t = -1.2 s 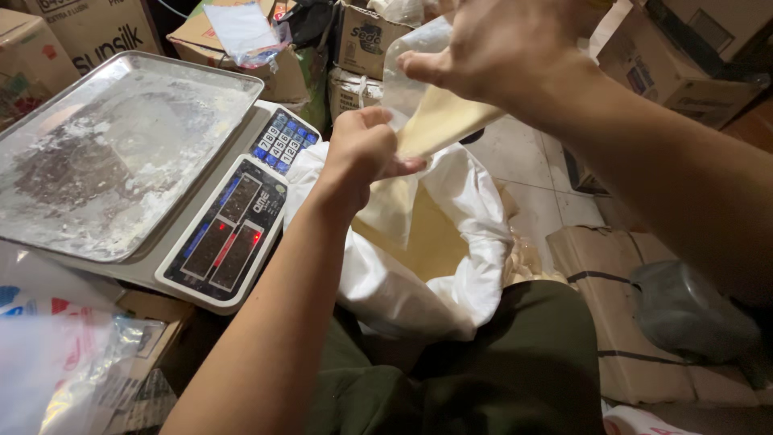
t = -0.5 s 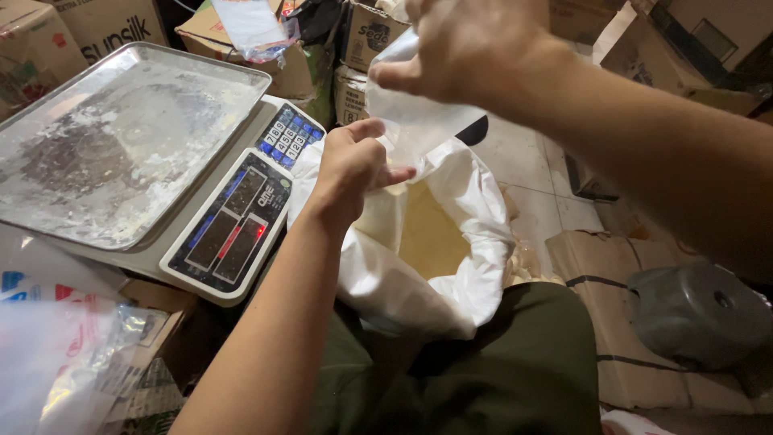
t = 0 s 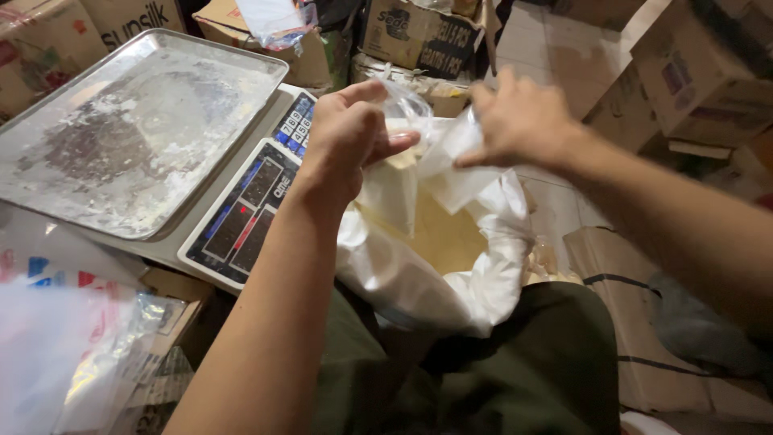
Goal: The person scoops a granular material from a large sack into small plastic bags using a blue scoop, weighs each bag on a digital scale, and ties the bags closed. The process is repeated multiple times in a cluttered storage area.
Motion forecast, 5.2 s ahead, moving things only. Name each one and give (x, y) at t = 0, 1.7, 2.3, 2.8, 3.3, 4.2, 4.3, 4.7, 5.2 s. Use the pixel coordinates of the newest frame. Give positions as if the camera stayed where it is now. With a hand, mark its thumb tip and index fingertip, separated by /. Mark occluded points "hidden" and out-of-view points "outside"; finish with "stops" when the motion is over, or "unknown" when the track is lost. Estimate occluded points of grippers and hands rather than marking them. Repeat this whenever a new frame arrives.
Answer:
clear plastic bag of granules: (391, 181) (140, 48) (136, 99) (139, 118) (138, 111) (137, 122) (139, 124) (151, 137) (151, 137)
left hand: (378, 126)/(389, 83) outside (77, 84)/(69, 61) (137, 138)/(125, 119) (166, 142)/(143, 120) (111, 162)/(81, 157) (102, 161)/(73, 152) (116, 169)/(106, 165) (387, 227)/(380, 200)

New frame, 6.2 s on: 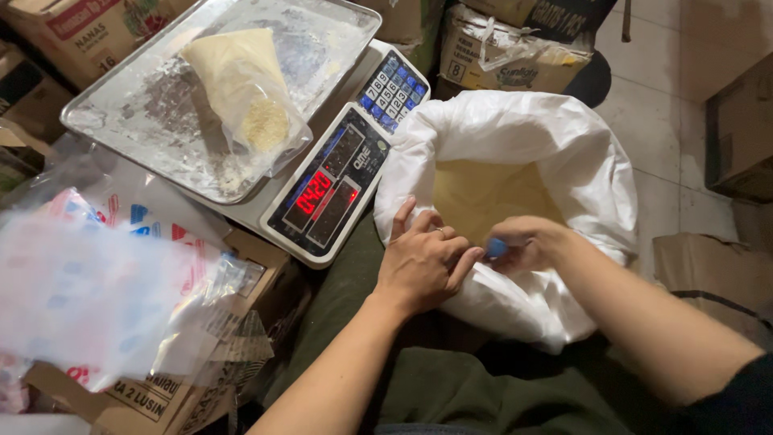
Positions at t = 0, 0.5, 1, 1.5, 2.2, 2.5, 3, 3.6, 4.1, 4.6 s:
clear plastic bag of granules: (245, 94) (245, 94) (245, 94) (245, 94) (245, 94) (245, 94) (245, 94) (238, 84) (233, 87) (229, 90)
small blue scoop: (496, 248) (465, 223) (452, 218) (460, 219) (476, 209) (504, 184) (406, 147) (285, 148) (261, 135) (278, 143)
left hand: (478, 253)/(463, 256) (480, 252)/(469, 255) (479, 251)/(466, 255) (476, 253)/(466, 253) (478, 257)/(465, 257) (470, 236)/(461, 232) (231, 163)/(187, 135) (212, 144)/(216, 137) (210, 152)/(214, 142) (210, 158)/(214, 149)
right hand: (481, 247)/(480, 247) (496, 240)/(490, 227) (470, 235)/(473, 237) (483, 234)/(480, 237) (512, 226)/(507, 233) (549, 204)/(545, 209) (482, 159)/(477, 157) (333, 147)/(346, 149) (290, 77)/(304, 51) (321, 93)/(332, 73)

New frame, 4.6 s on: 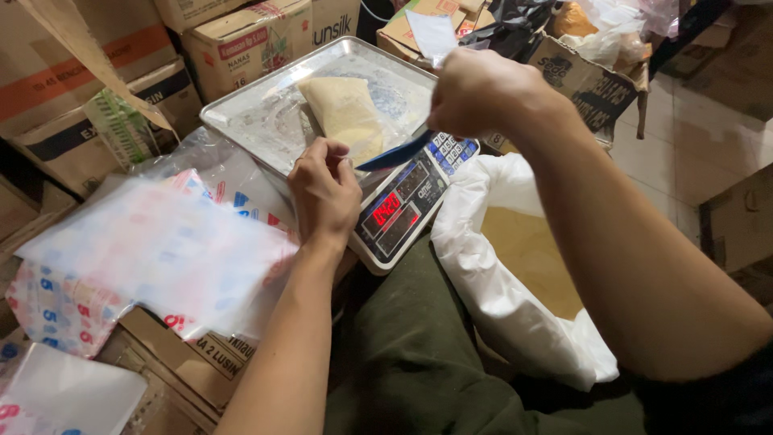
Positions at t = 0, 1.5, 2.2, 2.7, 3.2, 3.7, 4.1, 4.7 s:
small blue scoop: (394, 156) hidden (517, 238) (528, 234) (459, 184) (384, 144) (385, 154) (434, 172)
left hand: (340, 159)/(343, 153) (384, 186)/(381, 167) (379, 185)/(374, 166) (362, 181)/(355, 163) (357, 171)/(345, 162) (337, 165)/(337, 159) (338, 166)/(337, 158) (343, 178)/(340, 165)
right hand: (439, 125)/(444, 115) (541, 286)/(536, 285) (537, 263)/(544, 276) (560, 257)/(555, 262) (522, 194)/(521, 208) (422, 138)/(422, 137) (430, 147)/(427, 148) (493, 187)/(488, 185)

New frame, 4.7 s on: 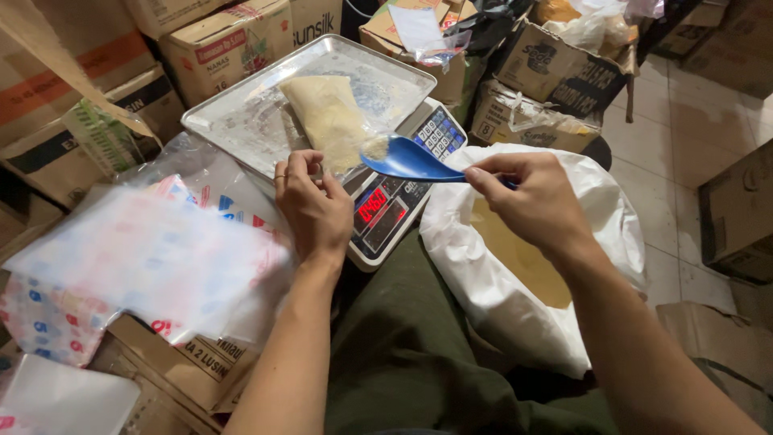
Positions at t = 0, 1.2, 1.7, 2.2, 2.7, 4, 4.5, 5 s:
small blue scoop: (413, 163) (413, 166) (509, 203) (537, 271) hidden (529, 191) (390, 164) (405, 175)
left hand: (324, 174)/(319, 162) (311, 189)/(296, 159) (346, 198)/(340, 172) (431, 218)/(426, 200) (431, 222)/(428, 204) (436, 252)/(424, 236) (437, 255)/(425, 238) (436, 258)/(424, 240)
right hand: (472, 175)/(469, 174) (472, 149)/(476, 149) (566, 202)/(568, 214) (568, 271)/(572, 268) (533, 301)/(540, 298) (579, 215)/(570, 223) (446, 156)/(447, 171) (467, 186)/(462, 198)

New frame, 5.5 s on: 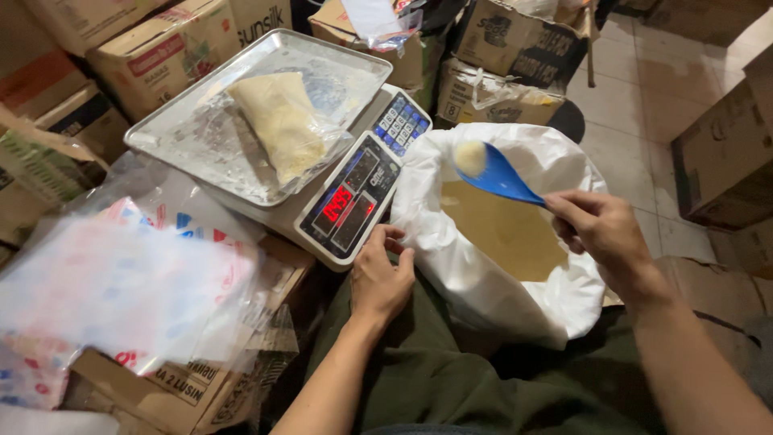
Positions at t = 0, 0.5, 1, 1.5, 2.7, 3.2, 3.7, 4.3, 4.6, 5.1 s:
small blue scoop: (495, 174) (522, 267) hidden hidden hidden hidden hidden (505, 248) (500, 253) (502, 206)
left hand: (409, 251)/(398, 235) (411, 251)/(400, 235) (392, 243)/(386, 226) (345, 210)/(360, 224) (284, 224)/(272, 202) (305, 219)/(298, 200) (365, 224)/(362, 202) stops
right hand: (550, 202)/(540, 210) (547, 268)/(546, 268) (495, 228)/(481, 215) (405, 161)/(407, 176) (428, 167)/(427, 159) (518, 272)/(526, 270) (475, 262)/(475, 274) (527, 254)/(526, 254) (522, 249)/(523, 246) (539, 223)/(534, 220)

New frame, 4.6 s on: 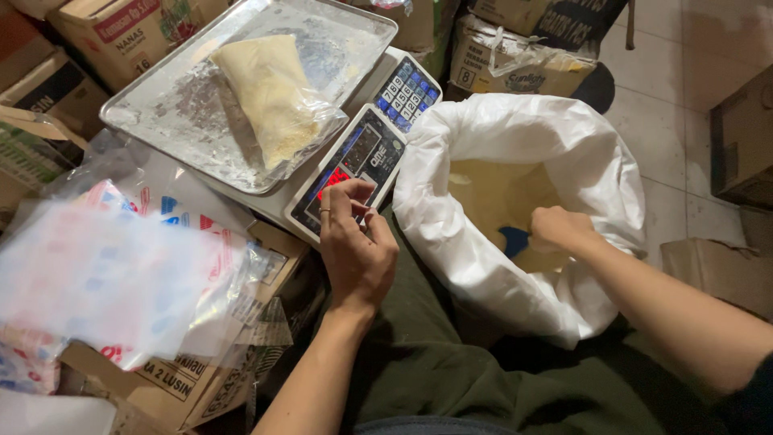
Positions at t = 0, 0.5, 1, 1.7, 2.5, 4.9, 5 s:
clear plastic bag of granules: (271, 98) (271, 98) (271, 98) (271, 98) (271, 98) (376, 68) (408, 112)
small blue scoop: (515, 239) (522, 191) (408, 179) (414, 152) (525, 248) hidden hidden
left hand: (369, 215)/(365, 190) (366, 213)/(363, 188) (297, 217)/(276, 192) (286, 210)/(265, 188) (284, 208)/(264, 184) outside outside
right hand: (540, 237)/(541, 233) (563, 214)/(558, 209) (477, 154)/(477, 157) (494, 149)/(490, 148) (531, 263)/(558, 254) outside outside/(530, 21)

